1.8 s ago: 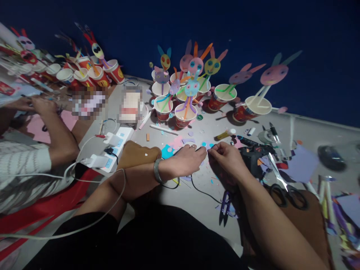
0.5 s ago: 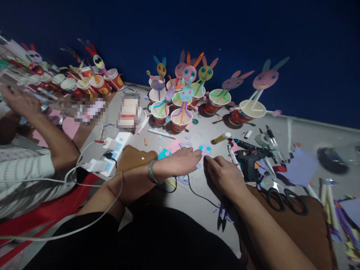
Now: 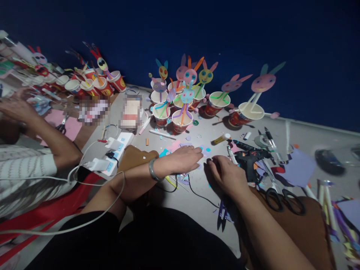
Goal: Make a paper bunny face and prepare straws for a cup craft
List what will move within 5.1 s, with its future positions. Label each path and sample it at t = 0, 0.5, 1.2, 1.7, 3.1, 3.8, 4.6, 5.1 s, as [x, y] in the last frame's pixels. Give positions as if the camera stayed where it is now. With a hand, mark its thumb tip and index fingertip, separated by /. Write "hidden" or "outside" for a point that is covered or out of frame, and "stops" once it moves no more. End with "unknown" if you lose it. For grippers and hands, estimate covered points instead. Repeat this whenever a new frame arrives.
left hand: [198, 164]/[198, 159] [193, 158]/[197, 158] [195, 160]/[199, 159] [201, 133]/[202, 133] [205, 141]/[205, 141] [202, 155]/[205, 153] [198, 165]/[198, 160] [216, 187]/[210, 186]
right hand: [209, 161]/[211, 159] [210, 164]/[206, 158] [210, 163]/[206, 157] [209, 161]/[210, 163] [211, 182]/[212, 183] [217, 180]/[217, 182] [226, 188]/[230, 195] [214, 188]/[216, 189]

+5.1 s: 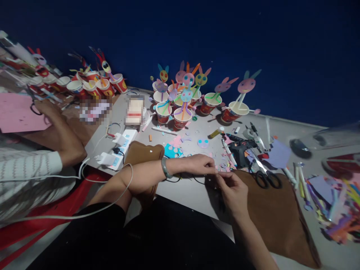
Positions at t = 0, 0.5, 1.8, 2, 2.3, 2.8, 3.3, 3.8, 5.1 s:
left hand: [216, 173]/[211, 173] [212, 172]/[211, 174] [207, 177]/[208, 176] [210, 173]/[209, 174] [210, 171]/[210, 172] [207, 165]/[206, 168] [204, 169]/[204, 168] [203, 169]/[202, 166] unknown
right hand: [215, 173]/[216, 175] [212, 175]/[212, 175] [213, 174]/[218, 174] [213, 174]/[218, 173] [215, 171]/[221, 172] [214, 168]/[218, 168] [184, 138]/[182, 135] [176, 130]/[177, 129] [199, 132]/[196, 131]

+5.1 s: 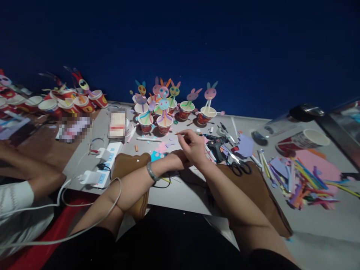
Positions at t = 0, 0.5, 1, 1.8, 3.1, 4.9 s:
black-handled scissors: [237, 161] [237, 161] [237, 161] [237, 161] [237, 161] [235, 172]
right hand: [178, 136]/[176, 135] [198, 153]/[197, 154] [200, 148]/[199, 149] [199, 151]/[201, 156] [198, 157]/[200, 162] [229, 181]/[243, 182]

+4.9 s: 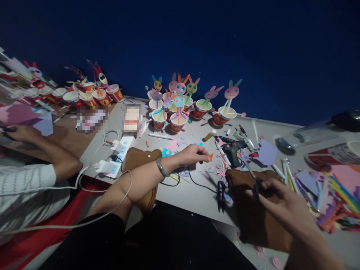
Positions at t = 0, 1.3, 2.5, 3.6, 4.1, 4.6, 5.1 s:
black-handled scissors: [256, 181] [225, 153] hidden [209, 157] stops
small orange paper scrap: [210, 157] [215, 160] [217, 155] [212, 144] stops
left hand: [213, 160]/[208, 160] [217, 161]/[212, 159] [217, 157]/[212, 156] [213, 145]/[207, 148] [211, 143]/[208, 148] [211, 146]/[208, 148] [212, 146]/[208, 149]
right hand: [246, 189]/[263, 193] [214, 162]/[220, 165] unknown

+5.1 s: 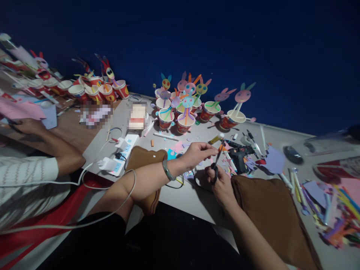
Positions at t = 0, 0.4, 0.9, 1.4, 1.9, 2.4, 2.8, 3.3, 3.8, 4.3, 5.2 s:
black-handled scissors: [217, 162] [218, 162] [219, 163] [220, 164] [221, 166] [223, 167] [224, 167] [225, 168] [226, 169] [228, 177] [259, 169]
small orange paper scrap: [221, 149] [222, 149] [223, 151] [223, 152] [223, 153] [222, 153] [221, 154] [221, 155] [221, 155] [223, 163] [227, 165]
left hand: [222, 151]/[216, 153] [223, 150]/[216, 152] [223, 152]/[217, 153] [223, 153]/[217, 154] [224, 154]/[216, 155] [222, 154]/[216, 155] [222, 154]/[216, 155] [222, 154]/[216, 155] [222, 155]/[217, 155] [224, 162]/[219, 162] [231, 166]/[222, 164]
right hand: [204, 167]/[210, 175] [206, 168]/[210, 175] [209, 170]/[213, 176] [210, 172]/[215, 179] [213, 175]/[218, 181] [215, 176]/[221, 183] [216, 178]/[223, 184] [220, 178]/[227, 185] [221, 180]/[228, 186] [223, 188]/[229, 195] [235, 173]/[238, 182]

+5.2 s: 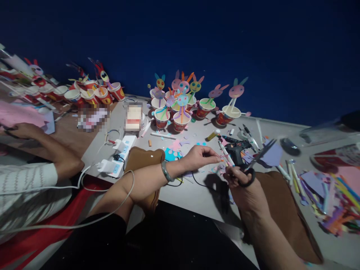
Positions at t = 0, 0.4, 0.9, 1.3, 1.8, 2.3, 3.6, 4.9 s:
black-handled scissors: [254, 162] [242, 151] [241, 150] [242, 154] [229, 172] [222, 164] stops
small orange paper scrap: [223, 160] [223, 158] [221, 159] [222, 158] [221, 156] [220, 153] stops
left hand: [227, 161]/[218, 159] [227, 159]/[218, 158] [223, 159]/[217, 160] [225, 159]/[218, 159] [224, 157]/[218, 158] [223, 153]/[217, 155] [221, 151]/[215, 153] [221, 149]/[214, 152]
right hand: [231, 167]/[235, 176] [219, 160]/[223, 163] [219, 159]/[223, 165] [227, 162]/[228, 169] [224, 183]/[228, 186] [215, 174]/[216, 179] [208, 172]/[214, 178] [210, 173]/[214, 178]

